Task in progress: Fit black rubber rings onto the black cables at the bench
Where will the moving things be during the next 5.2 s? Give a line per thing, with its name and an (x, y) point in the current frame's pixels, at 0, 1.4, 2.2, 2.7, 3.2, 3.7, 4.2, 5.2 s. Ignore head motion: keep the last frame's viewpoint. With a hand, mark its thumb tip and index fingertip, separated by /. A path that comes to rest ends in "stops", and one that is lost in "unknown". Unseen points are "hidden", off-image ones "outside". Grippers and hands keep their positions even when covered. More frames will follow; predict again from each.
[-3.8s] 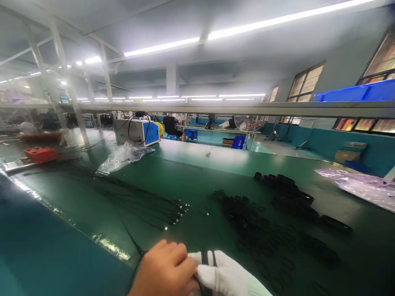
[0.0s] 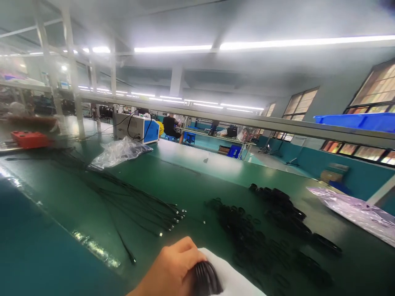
black cable: (205, 278) (216, 262) (228, 243) (231, 254) (228, 252) (209, 259) (229, 261) (215, 257)
black rubber ring: hidden hidden hidden (211, 261) (205, 257) (213, 275) (217, 276) hidden
left hand: (195, 268)/(210, 272) (196, 237)/(198, 235) (214, 238)/(206, 242) (207, 275)/(207, 274) (195, 267)/(207, 241) (204, 289)/(211, 258) (199, 269)/(203, 279) (201, 240)/(213, 241)

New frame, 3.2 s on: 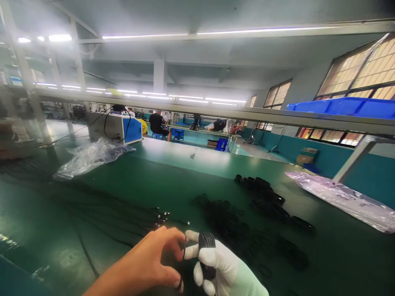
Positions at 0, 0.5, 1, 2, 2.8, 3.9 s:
black cable: (207, 253) (189, 263) (206, 266) (195, 261) (187, 250) (184, 251)
black rubber ring: (183, 265) (194, 281) (194, 285) hidden hidden hidden
left hand: (171, 279)/(186, 245) outside/(191, 262) (177, 278)/(182, 289) (180, 245)/(193, 243) (184, 238)/(183, 242) (174, 244)/(185, 242)
right hand: (199, 252)/(188, 236) (175, 267)/(173, 238) (191, 269)/(189, 256) (196, 248)/(179, 252) (185, 255)/(178, 241) (186, 270)/(176, 244)

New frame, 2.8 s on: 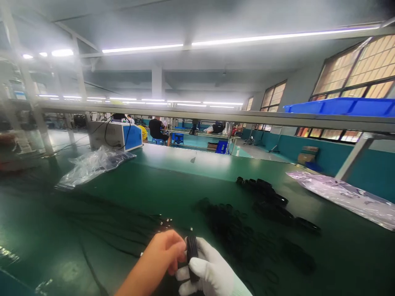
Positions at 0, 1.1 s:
left hand: (188, 244)/(187, 248) (179, 250)/(189, 248)
right hand: (189, 261)/(182, 247) (191, 277)/(180, 250)

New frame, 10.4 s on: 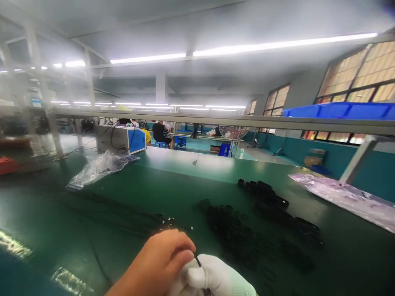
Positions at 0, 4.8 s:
black cable: (198, 262) (187, 263)
left hand: (191, 254)/(199, 257) (177, 266)/(178, 278)
right hand: (187, 277)/(175, 292) (198, 262)/(188, 263)

